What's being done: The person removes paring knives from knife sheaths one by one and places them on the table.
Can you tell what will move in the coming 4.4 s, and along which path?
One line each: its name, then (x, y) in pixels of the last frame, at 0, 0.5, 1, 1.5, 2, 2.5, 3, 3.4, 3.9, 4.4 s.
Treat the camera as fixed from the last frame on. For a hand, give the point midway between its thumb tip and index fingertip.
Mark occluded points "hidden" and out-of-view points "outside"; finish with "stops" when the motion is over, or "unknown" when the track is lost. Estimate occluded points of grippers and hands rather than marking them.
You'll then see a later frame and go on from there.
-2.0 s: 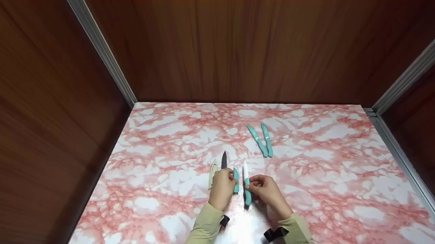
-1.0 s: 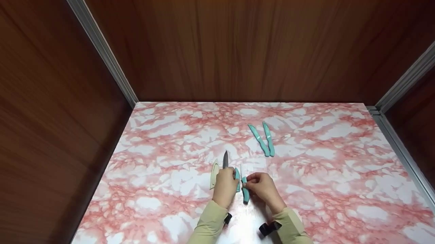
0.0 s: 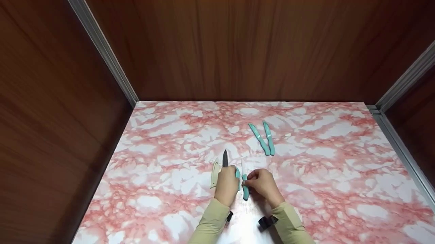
left hand: (239, 175) (239, 174) (242, 175) (242, 176) (241, 176) (242, 175) (243, 173) (244, 169) (252, 167) (256, 164)
right hand: (249, 179) (249, 178) (249, 177) (249, 176) (248, 176) (249, 175) (257, 171) (266, 167) (272, 165) (270, 166)

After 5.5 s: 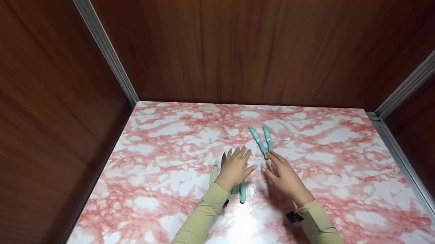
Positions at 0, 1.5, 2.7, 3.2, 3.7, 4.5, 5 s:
right hand: (268, 158) (265, 147) stops

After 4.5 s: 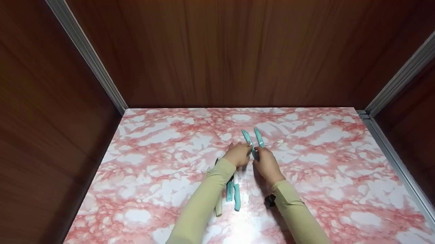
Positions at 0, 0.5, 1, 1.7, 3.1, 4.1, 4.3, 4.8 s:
teal paring knife with white blade: (254, 150) (253, 150) (252, 150) (255, 151) (262, 156) (262, 166) (262, 168) (262, 172)
teal knife sheath: (246, 136) (245, 137) (246, 136) (248, 137) (246, 146) (250, 161) (251, 164) (251, 169)
left hand: (254, 149) (253, 150) (252, 149) (255, 149) (261, 158) (261, 167) (262, 169) (260, 172)
right hand: (258, 152) (260, 152) (256, 155) (259, 153) (272, 159) (273, 165) (273, 166) (273, 169)

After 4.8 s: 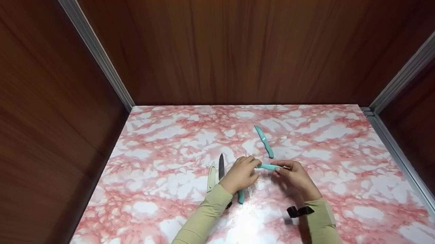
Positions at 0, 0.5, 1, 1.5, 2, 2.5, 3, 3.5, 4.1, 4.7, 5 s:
teal paring knife with white blade: (265, 166) (264, 168) (264, 170) (263, 171) (262, 174) (261, 177) (260, 178) (259, 181) (259, 185) (259, 191) (259, 193)
teal knife sheath: (254, 164) (254, 168) (253, 171) (253, 171) (252, 174) (251, 177) (250, 179) (249, 183) (248, 187) (245, 192) (244, 194)
left hand: (263, 167) (263, 167) (263, 168) (261, 168) (259, 170) (257, 173) (256, 175) (255, 178) (256, 182) (255, 188) (254, 190)
right hand: (276, 164) (277, 165) (277, 167) (278, 168) (277, 170) (276, 173) (274, 175) (272, 179) (268, 181) (267, 188) (267, 190)

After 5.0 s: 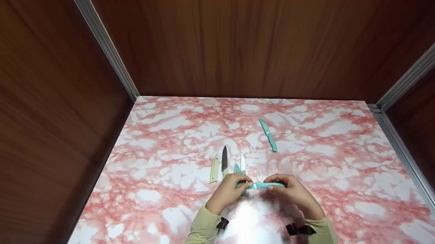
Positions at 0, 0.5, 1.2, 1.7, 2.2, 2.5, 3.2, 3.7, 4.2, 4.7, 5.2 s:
left hand: (257, 182) (255, 185) (248, 182) (246, 181) (245, 180) (245, 181) (246, 181) stops

